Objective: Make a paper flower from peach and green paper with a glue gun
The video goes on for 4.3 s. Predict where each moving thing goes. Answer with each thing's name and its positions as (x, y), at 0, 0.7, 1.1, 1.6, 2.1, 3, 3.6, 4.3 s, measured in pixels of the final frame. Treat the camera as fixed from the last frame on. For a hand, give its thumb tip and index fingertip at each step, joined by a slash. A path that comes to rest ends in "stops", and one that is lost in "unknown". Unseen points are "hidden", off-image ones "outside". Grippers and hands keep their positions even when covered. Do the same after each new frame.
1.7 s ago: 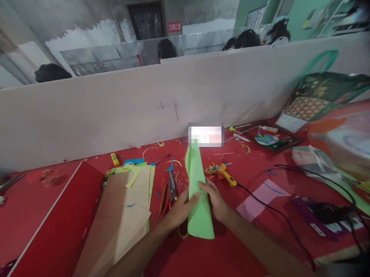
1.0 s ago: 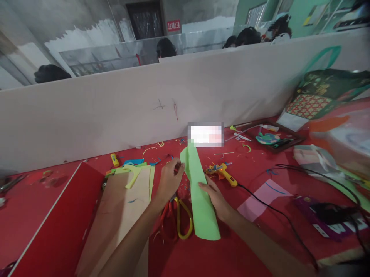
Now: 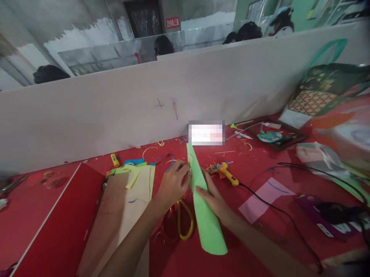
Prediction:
rolled green paper sheet: (203, 202) (203, 204) (202, 204) (190, 177) (189, 174) (196, 176) (197, 180) (196, 182)
left hand: (188, 172)/(190, 175) (191, 168)/(185, 173) (192, 169)/(182, 172) (164, 153)/(159, 159) (160, 152)/(157, 153) (171, 156)/(167, 151) (173, 156)/(171, 152) (172, 158)/(170, 168)
right hand: (196, 185)/(198, 168) (192, 189)/(194, 170) (196, 184)/(194, 171) (203, 182)/(196, 170) (211, 191)/(197, 179) (206, 184)/(198, 170) (207, 187)/(202, 176) (207, 191)/(200, 178)

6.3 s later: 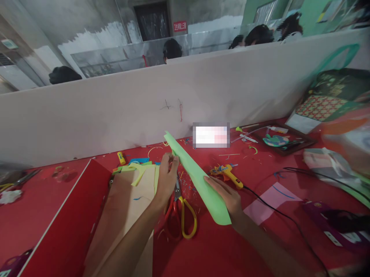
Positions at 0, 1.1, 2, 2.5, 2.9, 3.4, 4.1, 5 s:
rolled green paper sheet: (201, 182) (200, 183) (196, 183) (196, 186) (204, 185) (208, 183) (212, 181) (206, 186)
right hand: (212, 191)/(207, 179) (215, 187)/(209, 173) (212, 189)/(206, 178) (209, 194)/(203, 183) (219, 189)/(212, 181) (223, 186)/(216, 178) (226, 182)/(218, 174) (221, 187)/(213, 180)

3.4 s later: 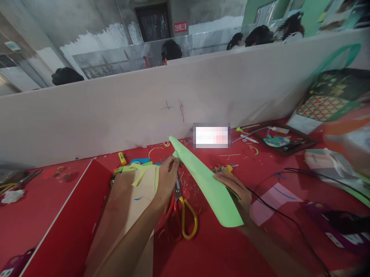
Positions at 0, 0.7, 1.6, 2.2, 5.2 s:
rolled green paper sheet: (208, 184) (212, 181) (207, 187) (206, 188) (213, 169)
left hand: (179, 159)/(182, 164) (177, 159)/(180, 163) (172, 158)/(173, 164) (172, 157)/(173, 164) (176, 157)/(179, 163)

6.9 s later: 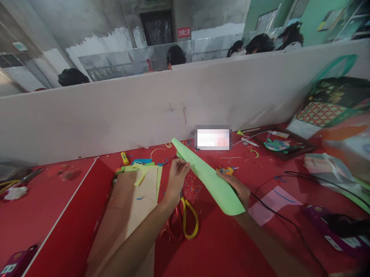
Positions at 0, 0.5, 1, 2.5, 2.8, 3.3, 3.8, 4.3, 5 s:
rolled green paper sheet: (209, 179) (200, 182) (198, 181) (195, 183) (196, 183) (199, 183) (200, 183) (195, 185) (193, 183)
left hand: (191, 163)/(185, 166) (202, 171)/(199, 173) (202, 173)/(198, 169) (198, 168)/(190, 167) (196, 165)/(194, 168) (201, 168)/(198, 169) (196, 165)/(197, 167) (198, 168)/(195, 170) (197, 167)/(192, 170)
right hand: (224, 182)/(218, 174) (214, 191)/(208, 181) (216, 188)/(210, 181) (213, 193)/(208, 182) (216, 190)/(211, 179) (215, 194)/(208, 182) (219, 193)/(211, 182) (214, 197)/(203, 188) (213, 197)/(210, 185)

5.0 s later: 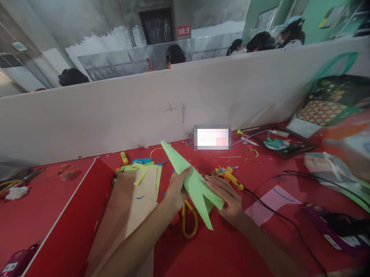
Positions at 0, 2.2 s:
rolled green paper sheet: (192, 182) (212, 177)
left hand: (195, 167)/(191, 169) (184, 163)/(183, 170)

